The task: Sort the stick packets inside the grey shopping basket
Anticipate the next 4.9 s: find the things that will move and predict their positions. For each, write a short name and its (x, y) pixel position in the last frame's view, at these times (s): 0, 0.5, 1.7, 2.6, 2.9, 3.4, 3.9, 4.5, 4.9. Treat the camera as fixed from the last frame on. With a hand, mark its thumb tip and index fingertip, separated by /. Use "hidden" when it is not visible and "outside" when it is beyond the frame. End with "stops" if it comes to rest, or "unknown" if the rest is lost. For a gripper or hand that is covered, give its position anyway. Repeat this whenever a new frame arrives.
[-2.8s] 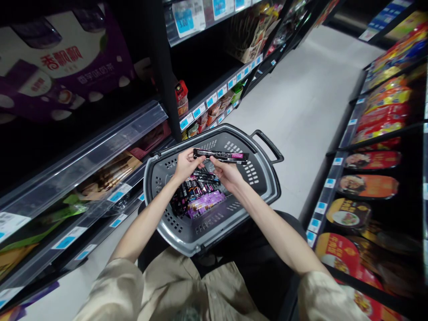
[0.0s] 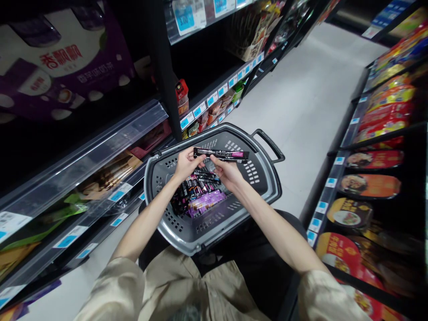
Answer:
black and purple stick packet: (221, 154) (221, 154) (221, 154) (221, 154) (221, 148) (214, 149) (209, 152) stops
left hand: (209, 157)/(203, 153) (209, 157)/(202, 153) (209, 157)/(202, 154) (210, 160)/(210, 151) (208, 158)/(207, 166) (207, 157)/(198, 168) stops
right hand: (210, 157)/(218, 157) (209, 157)/(218, 157) (209, 157)/(217, 158) (210, 155)/(218, 155) (210, 155)/(213, 153) (206, 157)/(209, 158) (208, 153)/(214, 168) stops

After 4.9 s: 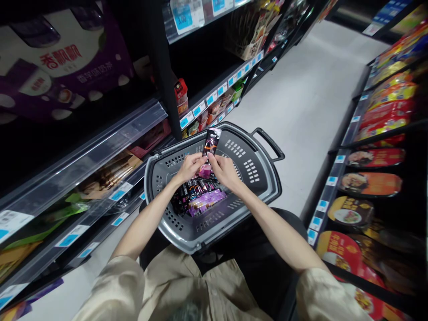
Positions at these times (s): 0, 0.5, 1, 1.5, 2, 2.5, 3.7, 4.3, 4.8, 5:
left hand: (207, 158)/(197, 166) (206, 158)/(201, 166) (209, 160)/(196, 166) (202, 157)/(199, 163) (205, 157)/(199, 165) (201, 154)/(197, 160) (203, 154)/(200, 160) (202, 154)/(204, 152) stops
right hand: (207, 154)/(215, 169) (206, 158)/(208, 173) (209, 164)/(208, 171) (207, 160)/(210, 171) (207, 159)/(210, 167) (204, 159)/(210, 167) (206, 158)/(204, 156) (208, 156)/(208, 149) stops

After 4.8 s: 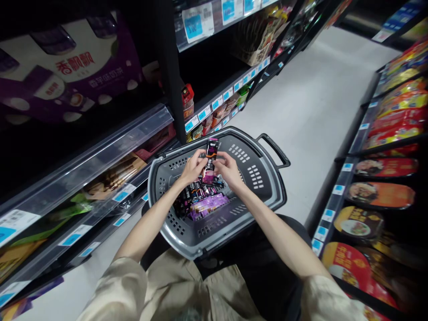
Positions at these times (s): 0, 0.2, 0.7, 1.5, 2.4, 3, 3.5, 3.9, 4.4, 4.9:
black and purple stick packet: (211, 160) (209, 162) (211, 162) (210, 166) (210, 170) (214, 158) (211, 158) (216, 155) (217, 156) (220, 157)
left hand: (208, 158)/(208, 155) (207, 158)/(208, 156) (208, 158)/(208, 155) (209, 158)/(207, 160) (210, 158)/(209, 159) (215, 170)/(214, 158) (213, 161)/(212, 154) (206, 156)/(203, 150) (208, 157)/(203, 144) (209, 158)/(205, 149)
right hand: (212, 161)/(214, 155) (212, 158)/(213, 156) (212, 158)/(213, 156) (211, 159)/(213, 160) (210, 159)/(212, 161) (217, 156)/(223, 154) (213, 159)/(218, 156) (219, 156)/(227, 156) (211, 160)/(217, 161) (212, 158)/(214, 159)

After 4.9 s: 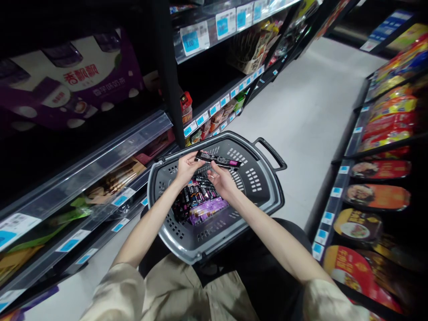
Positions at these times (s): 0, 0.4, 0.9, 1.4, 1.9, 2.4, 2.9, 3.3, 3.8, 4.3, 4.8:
black and purple stick packet: (218, 160) (213, 157) (210, 173) (212, 176) (212, 180) (216, 178) (216, 178) (216, 176) (207, 160) (210, 161) (208, 158)
left hand: (207, 162)/(203, 153) (196, 153)/(195, 153) (203, 156)/(198, 156) (208, 164)/(199, 159) (209, 167)/(201, 160) (216, 182)/(214, 179) (218, 183)/(211, 182) (219, 177)/(211, 175) (208, 161)/(204, 164) (206, 158)/(209, 157) (202, 155)/(204, 151)
right hand: (210, 161)/(212, 163) (219, 157)/(217, 162) (205, 164)/(203, 165) (208, 162)/(205, 171) (207, 164)/(207, 165) (213, 160)/(219, 162) (211, 159)/(212, 159) (208, 157)/(209, 156) (211, 165)/(213, 167) (215, 166)/(218, 162) (222, 155)/(224, 152)

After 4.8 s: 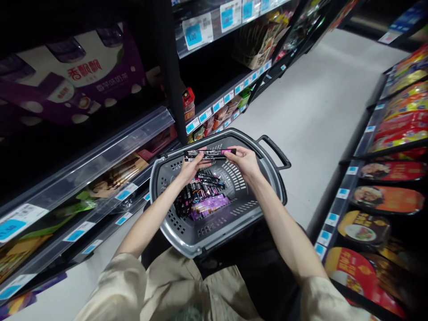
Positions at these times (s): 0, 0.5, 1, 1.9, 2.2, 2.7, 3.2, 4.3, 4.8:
left hand: (204, 152)/(206, 148) (205, 152)/(205, 149) (208, 157)/(206, 148) (212, 164)/(209, 148) (210, 160)/(208, 155) (207, 155)/(203, 154) (202, 152)/(207, 149) (206, 155)/(206, 151) (206, 157)/(207, 150)
right hand: (223, 152)/(226, 149) (222, 153)/(225, 149) (222, 154)/(224, 150) (217, 161)/(222, 154) (215, 165)/(218, 154) (214, 159)/(216, 155) (215, 159)/(219, 153) stops

